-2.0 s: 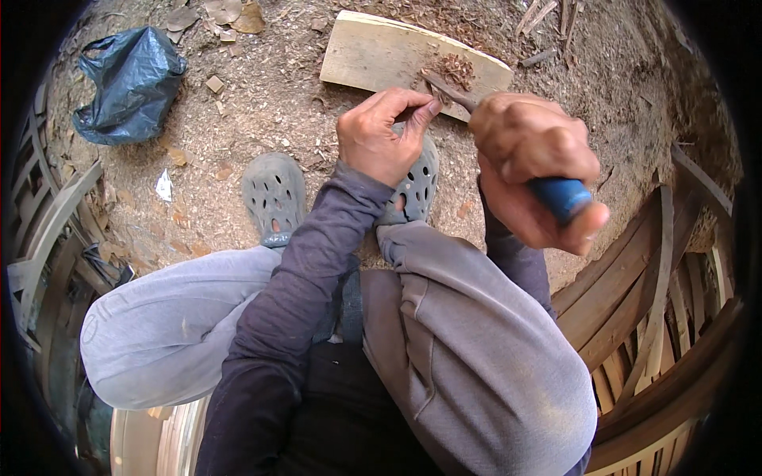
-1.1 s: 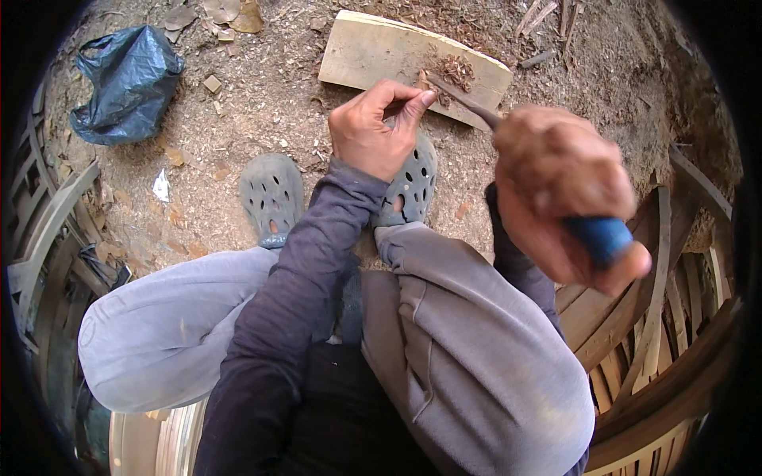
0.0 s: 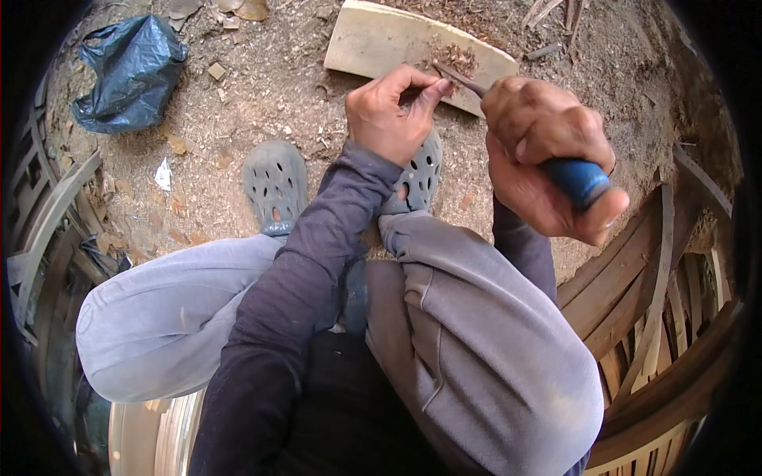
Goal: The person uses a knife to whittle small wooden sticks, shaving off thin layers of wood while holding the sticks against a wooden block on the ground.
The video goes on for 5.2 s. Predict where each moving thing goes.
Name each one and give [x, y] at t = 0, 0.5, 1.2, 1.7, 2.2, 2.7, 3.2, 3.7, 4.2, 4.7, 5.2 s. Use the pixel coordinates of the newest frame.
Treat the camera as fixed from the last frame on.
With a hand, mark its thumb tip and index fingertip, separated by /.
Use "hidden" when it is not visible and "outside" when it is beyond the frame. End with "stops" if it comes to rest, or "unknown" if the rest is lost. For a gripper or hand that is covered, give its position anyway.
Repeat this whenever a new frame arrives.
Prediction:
blue-handled carving knife: [522, 126] [524, 124] [552, 131] [579, 168] [545, 136] [570, 141] [568, 137] [560, 131] [582, 152] [556, 145] [540, 162]
right hand: [622, 247]/[526, 151] [627, 232]/[535, 140] [647, 231]/[567, 163] [674, 307]/[602, 223] [659, 254]/[561, 175] [668, 261]/[582, 182] [671, 266]/[596, 176] [666, 244]/[578, 166] [694, 284]/[619, 204] [660, 260]/[577, 187] [625, 276]/[544, 192]

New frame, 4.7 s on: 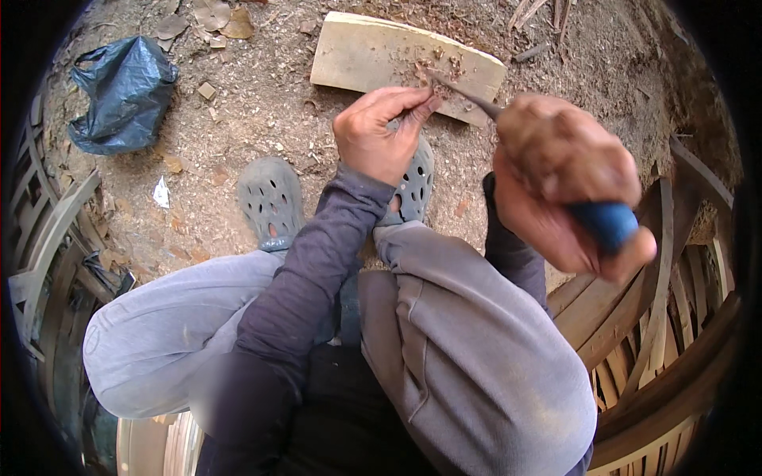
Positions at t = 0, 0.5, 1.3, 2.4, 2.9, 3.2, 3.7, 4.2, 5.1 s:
blue-handled carving knife: [536, 152] [520, 172] [499, 131] [505, 116] [572, 142] [533, 115] [527, 118] [518, 99] [548, 132]
small wooden stick: [427, 82] [419, 77] [422, 83] [431, 87] [432, 78] [420, 82] [411, 78] [415, 72] [423, 76]
left hand: [434, 98]/[425, 85] [422, 93]/[415, 85] [426, 92]/[413, 85] [435, 97]/[430, 87] [445, 98]/[437, 88] [432, 99]/[423, 91] [414, 87]/[405, 81] [421, 87]/[412, 80] [434, 95]/[426, 84]
right hand: [651, 266]/[559, 196] [613, 285]/[525, 201] [578, 215]/[492, 147] [647, 241]/[544, 159] [695, 258]/[610, 180] [676, 206]/[581, 140] [670, 218]/[569, 146] [671, 199]/[555, 119] [650, 245]/[553, 159]

